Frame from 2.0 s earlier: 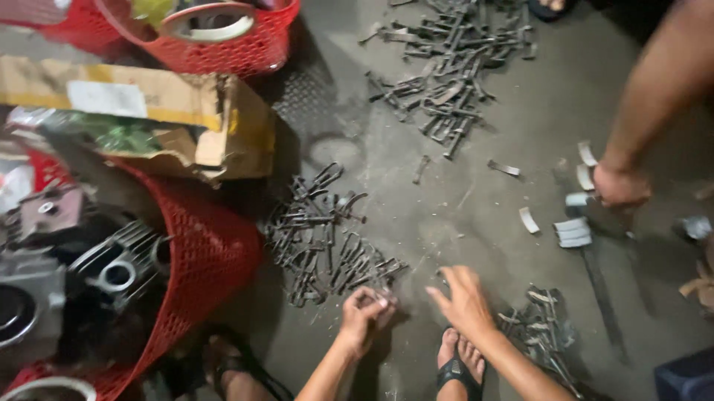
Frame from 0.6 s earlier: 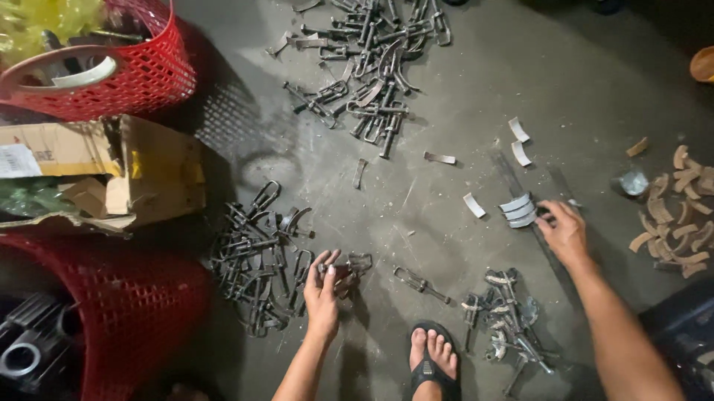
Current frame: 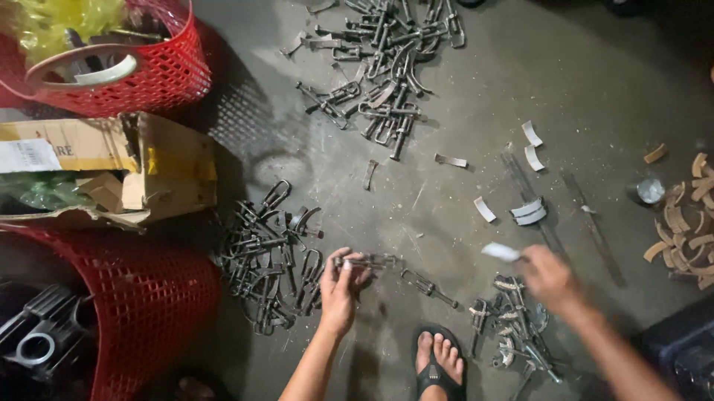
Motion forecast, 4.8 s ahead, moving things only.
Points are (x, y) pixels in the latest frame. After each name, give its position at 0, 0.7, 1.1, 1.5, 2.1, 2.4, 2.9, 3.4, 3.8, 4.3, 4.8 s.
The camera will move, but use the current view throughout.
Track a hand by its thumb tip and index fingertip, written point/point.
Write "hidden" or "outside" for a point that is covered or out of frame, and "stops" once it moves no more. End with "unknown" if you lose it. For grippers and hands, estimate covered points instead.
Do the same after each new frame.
metal loop clamp with bolt: (370, 263) (383, 262) (387, 248) (386, 249) (383, 249) (382, 248) (383, 247) (381, 248) (380, 248) stops
curved metal shoe with white face: (502, 253) (406, 267) (404, 252) (405, 254) (404, 254) (405, 254) hidden hidden hidden (397, 255) (393, 256)
curved brown and white lining pad: (484, 209) (484, 209) (484, 209) (484, 209) (484, 209) (476, 215) (405, 257) (402, 257) (403, 259) (415, 249) (428, 235)
left hand: (344, 263)/(347, 250) (376, 266)/(379, 251) (382, 252)/(385, 238) (381, 254)/(382, 239) (379, 254)/(381, 239) (379, 253)/(381, 239) (377, 254)/(379, 239) (377, 254)/(378, 238) (374, 254)/(376, 239) stops
right hand: (524, 266)/(524, 255) (422, 276)/(423, 264) (414, 261)/(418, 252) (477, 233)/(491, 228) (488, 223)/(496, 220) (480, 228)/(489, 225) (422, 261)/(419, 271) (417, 260)/(413, 270) (418, 258)/(414, 268) (427, 256)/(423, 264) (407, 270)/(414, 255)

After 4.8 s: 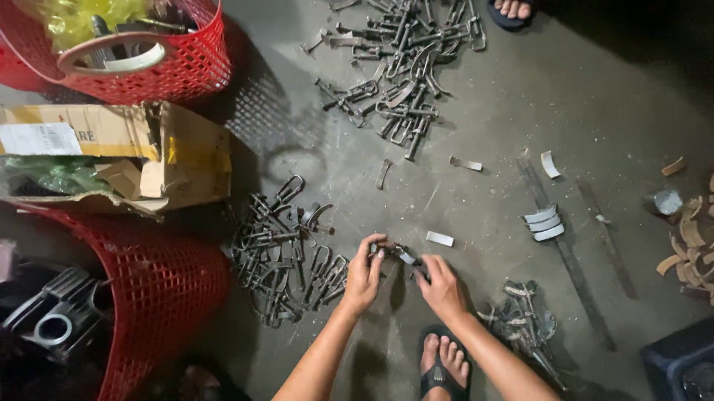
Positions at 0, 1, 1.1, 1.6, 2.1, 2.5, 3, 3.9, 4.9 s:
metal loop clamp with bolt: (386, 247) (361, 200) stops
metal loop clamp with bolt: hidden (295, 279) (313, 267) (371, 248) (398, 246) (400, 248) (401, 248) (402, 251) (397, 245)
curved metal shoe with white face: (406, 257) (417, 263) (420, 262) (415, 266) (417, 255) (417, 254) (418, 256) (419, 258) (484, 257)
curved brown and white lining pad: (440, 238) (440, 238) (440, 238) (440, 238) (440, 238) (440, 238) (442, 239) (465, 244) (464, 234)
left hand: (381, 252)/(383, 238) (305, 289)/(294, 282) (303, 281)/(296, 274) (369, 245)/(364, 241) (395, 249)/(395, 241) (397, 253)/(397, 242) (397, 253)/(398, 243) (399, 255)/(399, 247) (388, 247)/(387, 240)
right hand: (418, 272)/(425, 257) (431, 276)/(436, 270) (433, 276)/(439, 270) (429, 279)/(435, 272) (426, 265)/(432, 258) (451, 253)/(471, 238) (451, 251)/(460, 241) (473, 261)/(469, 257) (497, 277)/(503, 272)

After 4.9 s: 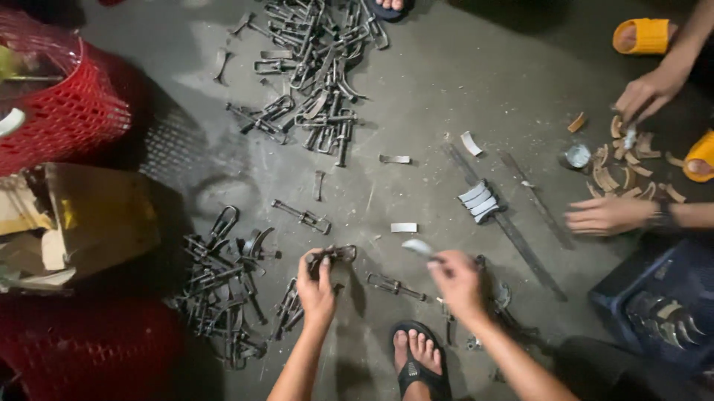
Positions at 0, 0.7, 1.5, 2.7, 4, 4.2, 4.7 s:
metal loop clamp with bolt: (332, 256) (330, 255) (328, 258) (312, 263) (320, 255) stops
curved metal shoe with white face: (418, 247) (497, 223) (487, 225) stops
curved metal shoe with white face: (472, 193) (472, 193) (472, 193) (353, 260) (346, 255) stops
curved brown and white lining pad: (404, 227) (404, 227) (404, 227) (404, 227) (395, 229) (363, 255) (351, 259)
left hand: (324, 260)/(322, 253) (322, 261)/(319, 253) (319, 262)/(316, 255) (307, 266)/(304, 258) (319, 261)/(314, 252) stops
right hand: (433, 265)/(437, 258) (518, 226)/(514, 213) (500, 183)/(485, 173) (367, 267)/(367, 257) (400, 241)/(403, 230) (373, 261)/(370, 263) (356, 258)/(355, 269)

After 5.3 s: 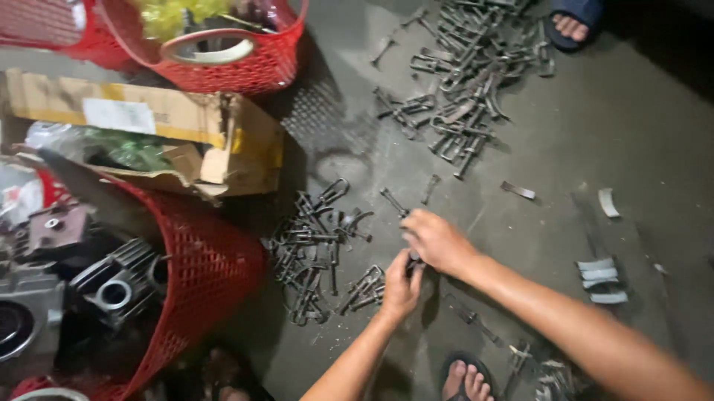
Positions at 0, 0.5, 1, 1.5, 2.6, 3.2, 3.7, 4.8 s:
metal loop clamp with bolt: (414, 262) (417, 260) (428, 253) (429, 254) (429, 264) (447, 268) (432, 300) outside
curved metal shoe with white face: hidden hidden (440, 264) (440, 266) hidden (436, 262) (416, 293) outside
curved brown and white lining pad: hidden hidden (443, 264) (442, 266) hidden (437, 258) (422, 287) (371, 397)
curved dark metal plate: (360, 218) (359, 213) (470, 269) (444, 264) (439, 259) (439, 256) (429, 287) outside
left hand: (420, 262)/(418, 253) (426, 264)/(424, 250) (426, 257)/(425, 248) (426, 258)/(425, 247) (446, 273)/(413, 238) (437, 272)/(425, 248) (437, 299)/(419, 274) outside
right hand: (407, 234)/(406, 222) (368, 211)/(360, 207) (477, 281)/(480, 267) (455, 279)/(456, 265) (447, 271)/(449, 257) (451, 275)/(458, 265) (456, 309)/(458, 310) outside

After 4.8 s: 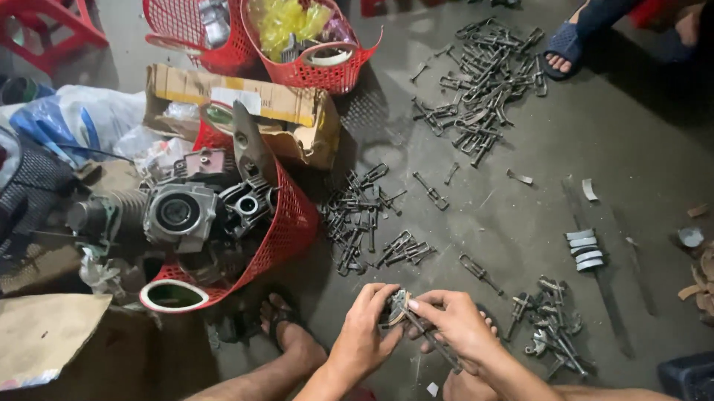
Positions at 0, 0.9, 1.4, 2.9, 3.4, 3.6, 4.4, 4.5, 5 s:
metal loop clamp with bolt: (422, 326) (414, 320) (409, 320) (407, 318) (407, 317) (406, 317) (397, 309) (394, 306) (391, 298)
curved metal shoe with white face: (395, 305) (390, 303) (388, 301) (388, 302) (389, 302) (389, 302) (380, 294) (374, 289) (366, 282)
curved brown and white lining pad: (400, 307) (398, 303) (397, 300) (396, 302) (398, 302) (398, 302) (390, 293) (384, 288) (376, 279)
curved dark metal plate: (404, 309) (403, 303) (400, 300) (400, 302) (401, 302) (401, 302) (394, 293) (387, 288) (379, 280)
left hand: (400, 324)/(395, 286) (397, 318)/(394, 281) (397, 315)/(393, 278) (394, 315)/(392, 280) (393, 317)/(394, 281) (394, 317)/(394, 280) (393, 310)/(388, 274) (383, 307)/(382, 270) (374, 298)/(371, 261)
right hand: (415, 302)/(409, 308) (407, 301)/(404, 302) (408, 300)/(404, 302) (406, 296)/(404, 298) (404, 300)/(402, 299) (403, 300)/(402, 299) (397, 323)/(395, 301) (404, 332)/(405, 299) (402, 315)/(407, 296)

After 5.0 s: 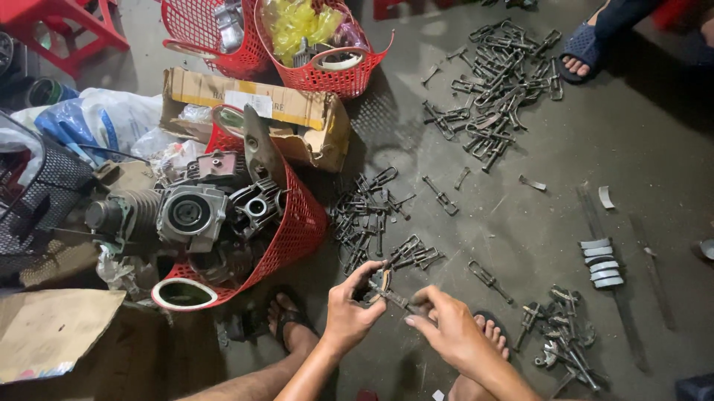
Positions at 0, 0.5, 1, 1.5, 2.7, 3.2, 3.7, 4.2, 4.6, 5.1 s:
right hand: (410, 318)/(416, 299) (415, 307)/(421, 301) (411, 312)/(418, 291) (413, 306)/(420, 301) (415, 307)/(420, 294) (417, 307)/(422, 297) (415, 305)/(423, 302) (417, 303)/(423, 293) (413, 307)/(422, 298) (422, 300)/(420, 320)

